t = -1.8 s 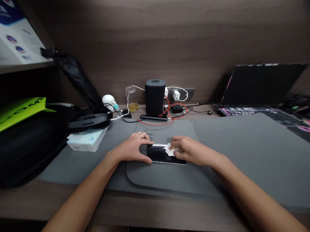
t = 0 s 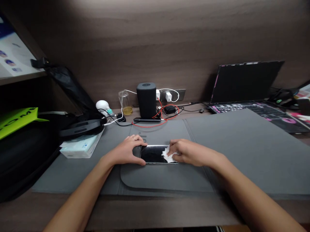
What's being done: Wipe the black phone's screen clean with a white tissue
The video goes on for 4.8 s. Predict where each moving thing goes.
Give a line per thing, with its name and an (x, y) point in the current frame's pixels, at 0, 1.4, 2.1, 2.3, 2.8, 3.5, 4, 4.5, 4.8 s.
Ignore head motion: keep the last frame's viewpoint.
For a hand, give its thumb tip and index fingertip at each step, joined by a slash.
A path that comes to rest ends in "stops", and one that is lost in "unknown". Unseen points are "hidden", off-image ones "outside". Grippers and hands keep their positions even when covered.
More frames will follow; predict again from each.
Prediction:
white tissue: (168, 155) (145, 153) (149, 152) (166, 147) (180, 133) (183, 133) stops
left hand: (145, 164)/(148, 146) (144, 162)/(147, 147) (145, 163)/(147, 146) (145, 164)/(148, 145) (145, 166)/(148, 144) (146, 164)/(148, 139) (146, 163)/(149, 139) stops
right hand: (174, 156)/(168, 158) (149, 159)/(143, 156) (155, 157)/(149, 156) (169, 146)/(165, 148) (169, 137)/(169, 129) (137, 166)/(140, 144) (136, 175)/(141, 147) stops

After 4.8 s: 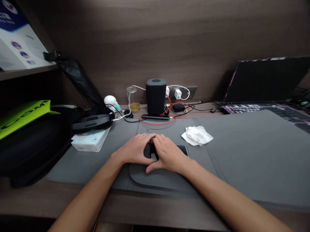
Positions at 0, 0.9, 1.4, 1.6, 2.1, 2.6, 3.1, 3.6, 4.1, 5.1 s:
white tissue: (197, 135) (197, 135) (197, 135) (197, 135) (191, 137) (193, 140) (178, 156) (178, 156) (174, 157) (177, 155)
clear screen protector: hidden (169, 153) (169, 151) (169, 141) (165, 137) (167, 138) (165, 138) (166, 137) (165, 138) (164, 136)
left hand: (155, 162)/(160, 137) (154, 162)/(158, 146) (156, 158)/(158, 145) (152, 140)/(157, 138) (149, 138)/(151, 134) (150, 142)/(152, 144) (151, 142)/(152, 146) (150, 140)/(151, 145) (150, 139)/(150, 143) (152, 135)/(152, 132)
right hand: (146, 174)/(150, 146) (187, 162)/(177, 146) (191, 156)/(181, 149) (187, 141)/(181, 142) (194, 139)/(192, 138) (191, 144)/(185, 140) (194, 141)/(189, 136) (194, 139)/(195, 142) (181, 158)/(177, 159) (161, 121)/(162, 115)

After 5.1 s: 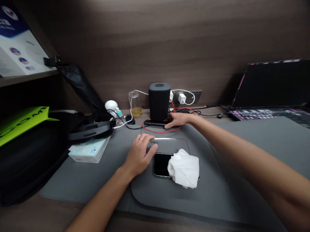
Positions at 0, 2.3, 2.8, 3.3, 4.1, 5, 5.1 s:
smartphone with lit screen and red cable: (156, 124) (164, 108) (163, 109) (163, 108) (167, 109) (162, 108) (162, 108)
left hand: (156, 145)/(156, 141) (151, 101)/(161, 98) (152, 102)/(160, 101) unknown
right hand: (165, 128)/(165, 121) (161, 120)/(163, 113) (164, 114)/(162, 111) (167, 112)/(166, 114) (170, 116)/(168, 111) (169, 115)/(169, 107) (168, 115)/(170, 105)

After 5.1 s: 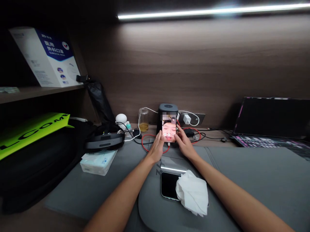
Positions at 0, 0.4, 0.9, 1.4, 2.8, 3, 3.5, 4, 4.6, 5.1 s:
white tissue: (193, 193) (193, 193) (193, 193) (193, 193) (191, 197) (188, 191) (202, 168) (179, 184) (201, 195) (170, 183)
smartphone with lit screen and red cable: (169, 127) (176, 129) (182, 141) (175, 141) (167, 143) stops
left hand: (163, 135)/(162, 130) (168, 133)/(170, 127) (184, 139)/(181, 133) (169, 152)/(171, 134) (168, 171)/(170, 159) (171, 196)/(173, 176) (161, 166)/(163, 163) (159, 163)/(162, 160) (160, 163)/(162, 158) (160, 165)/(164, 158)
right hand: (175, 134)/(176, 125) (179, 134)/(180, 125) (193, 136)/(178, 133) (187, 141)/(180, 147) (197, 211)/(186, 195) (195, 200)/(184, 194) (207, 169)/(202, 168) (184, 186)/(178, 187) (206, 202)/(195, 200) (176, 187)/(172, 192)

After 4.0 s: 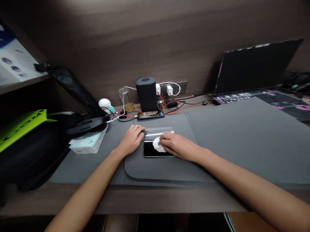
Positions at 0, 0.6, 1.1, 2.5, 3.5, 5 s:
white tissue: (159, 144) (172, 148) (150, 145) (197, 127) stops
right hand: (162, 145)/(160, 147) (177, 151)/(172, 153) (157, 147)/(155, 151) (173, 136)/(167, 124) (173, 136)/(169, 129) (168, 130)/(163, 122)

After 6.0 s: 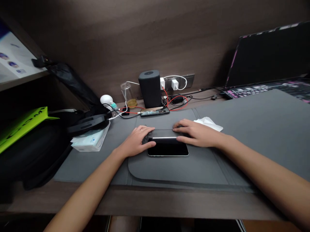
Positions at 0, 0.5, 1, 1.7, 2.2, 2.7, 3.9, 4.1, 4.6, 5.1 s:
white tissue: (209, 124) (209, 124) (209, 124) (209, 124) (209, 124) (209, 124) (209, 124) (209, 124) (209, 124) (196, 132)
clear screen protector: (165, 137) (169, 128) (167, 138) (165, 146) (164, 147) (164, 146) (167, 146) stops
left hand: (155, 145)/(156, 129) (153, 140)/(151, 125) (160, 157)/(157, 132) (155, 157)/(159, 138) (156, 157)/(159, 139) (156, 157)/(159, 138) (154, 156)/(158, 137) (153, 156)/(155, 139) (154, 156)/(154, 140) (155, 156)/(153, 140)
right hand: (178, 138)/(173, 134) (186, 121)/(182, 128) (180, 125)/(183, 137) (176, 158)/(166, 141) (176, 156)/(166, 141) (175, 157)/(165, 142) (183, 157)/(174, 140) (182, 157)/(174, 141) (183, 156)/(174, 140) (196, 132)/(195, 127)

